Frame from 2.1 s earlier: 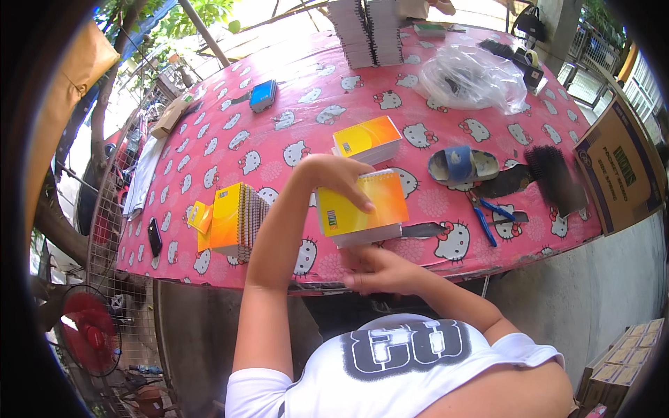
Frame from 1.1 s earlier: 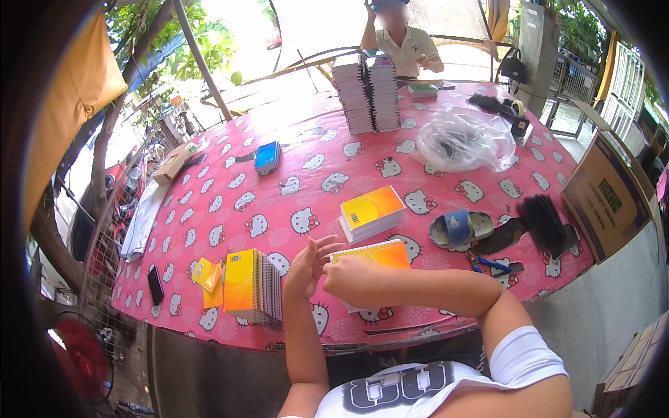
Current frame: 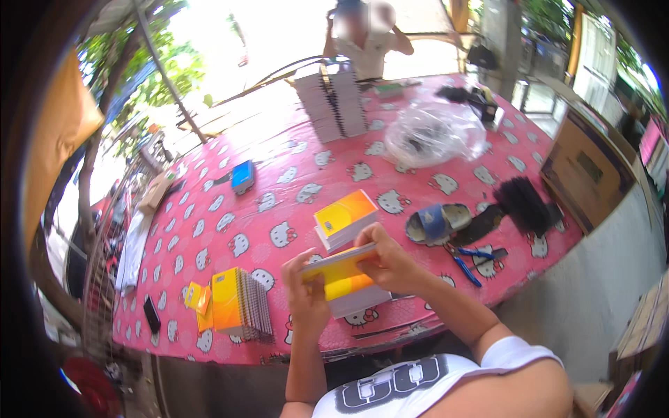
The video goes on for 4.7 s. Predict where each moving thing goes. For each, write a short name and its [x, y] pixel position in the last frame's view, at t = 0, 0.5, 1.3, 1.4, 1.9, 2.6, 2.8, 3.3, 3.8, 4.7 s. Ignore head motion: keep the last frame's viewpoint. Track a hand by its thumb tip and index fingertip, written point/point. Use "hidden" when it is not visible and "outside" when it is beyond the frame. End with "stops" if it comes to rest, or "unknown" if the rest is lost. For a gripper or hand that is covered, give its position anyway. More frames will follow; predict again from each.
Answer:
yellow-orange pocket notebook: [339, 265] [362, 260] [365, 261] [364, 261] [361, 263] [358, 268] [361, 267] [355, 269] [356, 269] [343, 275]
left hand: [320, 272]/[310, 255] [328, 264]/[322, 257] [322, 265]/[318, 261] [329, 262]/[321, 260] [329, 266]/[319, 265] [331, 269]/[319, 268] [334, 268]/[324, 267] [332, 271]/[321, 270] [333, 271]/[324, 271] [332, 258]/[320, 246]
right hand: [356, 264]/[358, 245] [363, 269]/[364, 239] [540, 189]/[541, 186] [544, 189]/[544, 185] [538, 185]/[541, 182] [539, 181]/[542, 180] [540, 180]/[543, 179] [540, 174]/[541, 176] [537, 175]/[541, 173] [621, 178]/[637, 144]

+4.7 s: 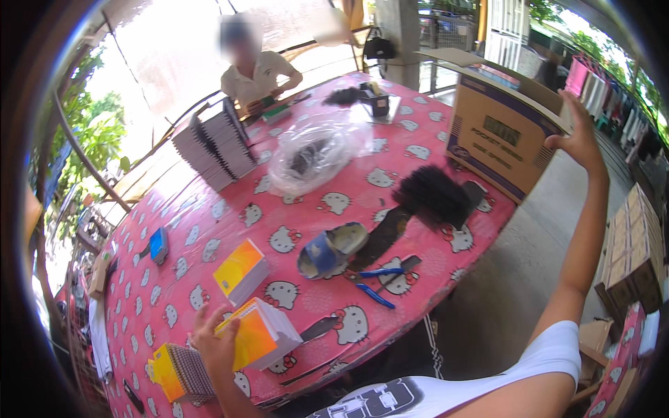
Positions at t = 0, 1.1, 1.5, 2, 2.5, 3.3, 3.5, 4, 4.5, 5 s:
yellow-orange pocket notebook: [245, 332] [231, 328] [231, 328] [231, 328] [231, 328] [231, 328] [231, 328] [231, 328] [231, 328] [243, 333]
left hand: [233, 318]/[221, 308] [452, 170]/[444, 159] [453, 161]/[443, 159] [444, 169]/[435, 167] [447, 170]/[434, 163] [434, 159]/[430, 155] [424, 149]/[412, 139] [421, 161]/[401, 150] [202, 286]/[193, 269] [225, 332]/[206, 324]
right hand: [547, 136]/[561, 91] [543, 96]/[555, 98] [537, 79]/[545, 78] [541, 83]/[548, 85] [547, 107]/[558, 102] [555, 120]/[559, 111] [551, 120]/[553, 112] [541, 114]/[541, 108] [387, 230]/[388, 210] [255, 316]/[270, 284]

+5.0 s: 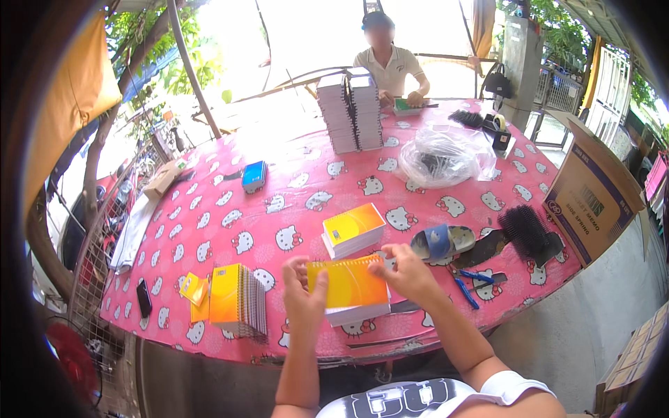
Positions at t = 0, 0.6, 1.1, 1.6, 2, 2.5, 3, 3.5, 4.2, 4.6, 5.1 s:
yellow-orange pocket notebook: [347, 282] [341, 270] [364, 271] [357, 272] [352, 270] [353, 271] [350, 273] [349, 275] [352, 269] [361, 270] [361, 271]
blue slide sandal: [442, 242] [442, 242] [442, 242] [442, 242] [442, 242] [442, 242] [442, 242] [442, 242] [444, 240] [426, 211] [439, 224]
black spiral binding coil: hidden hidden hidden hidden [499, 203] [413, 258] [391, 260] [392, 260] [402, 260] stops
left hand: [325, 276]/[307, 261] [328, 279]/[297, 251] [345, 267]/[342, 263] [342, 263]/[337, 258] [354, 269]/[346, 259] [367, 268]/[355, 262] [363, 269]/[354, 259] [367, 269]/[360, 264] [365, 269]/[356, 257] [374, 267]/[362, 259] [374, 270]/[359, 260]
right hand: [368, 270]/[386, 249] [366, 275]/[385, 263] [379, 273]/[384, 246] [546, 219]/[545, 218] [507, 192]/[503, 186] [395, 266]/[390, 255] [388, 264]/[393, 257] [383, 258]/[388, 254] [466, 242]/[459, 223] [448, 215]/[448, 198] [427, 236]/[419, 217]

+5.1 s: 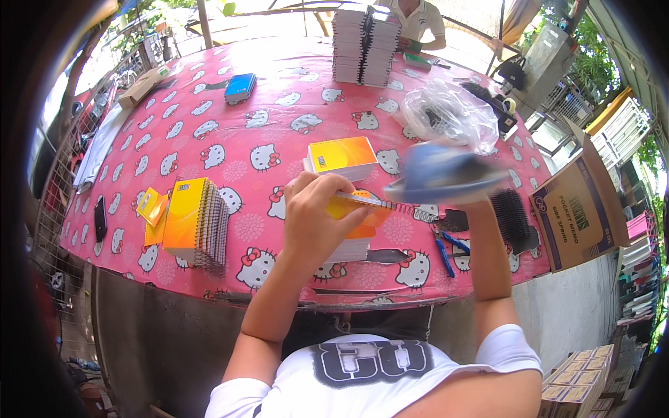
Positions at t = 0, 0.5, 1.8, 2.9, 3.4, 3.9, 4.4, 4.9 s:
yellow-orange pocket notebook: [350, 207] [344, 211] [331, 210] [180, 211] stops
yellow-orange pocket notebook: [361, 225] [361, 225] [361, 225] [361, 225] [361, 225] [361, 225] [341, 212] [325, 204]
blue slide sandal: [444, 176] [363, 158] [447, 195] stops
blue-handled pliers: [446, 247] [446, 247] [407, 263] [436, 240] [449, 247] stops
black spiral binding coil: [399, 208] [361, 192] [350, 213] [197, 214] stops
left hand: [363, 208]/[348, 193] [330, 195]/[315, 180] [347, 244]/[333, 233] [154, 225]/[156, 239] [160, 231]/[156, 229] [252, 214]/[231, 186] [254, 223]/[239, 200] [261, 220]/[254, 197]
right hand: [427, 185]/[423, 162] [396, 160]/[392, 143] [398, 276]/[405, 248] [431, 245]/[444, 231] [374, 207]/[381, 194] [363, 212]/[387, 179] [306, 242]/[294, 230] [321, 203]/[308, 190]

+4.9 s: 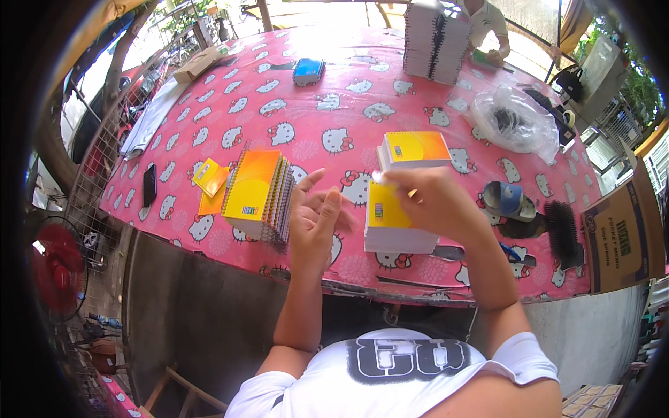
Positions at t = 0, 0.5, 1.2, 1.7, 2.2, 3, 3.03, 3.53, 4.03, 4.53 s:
yellow-orange pocket notebook: [406, 194] [415, 198] [397, 194] [393, 194] stops
black spiral binding coil: hidden hidden hidden hidden [557, 206] [456, 194] [455, 195] [451, 199] [452, 196] [442, 196]
left hand: [339, 202]/[331, 178] [385, 199]/[386, 174] [428, 204]/[421, 187] [425, 198]/[421, 191] [423, 199]/[418, 188] [434, 201]/[423, 194] [434, 201]/[423, 193] [428, 199]/[424, 189] [424, 195]/[429, 193] [418, 196]/[424, 191]
right hand: [401, 193]/[390, 178] [442, 207]/[453, 176] [419, 215]/[432, 194] [543, 225]/[550, 223] [555, 207]/[560, 204] [452, 200]/[453, 183] [451, 202]/[452, 185] [451, 201]/[447, 186] [445, 197]/[451, 189] [442, 193]/[448, 192]

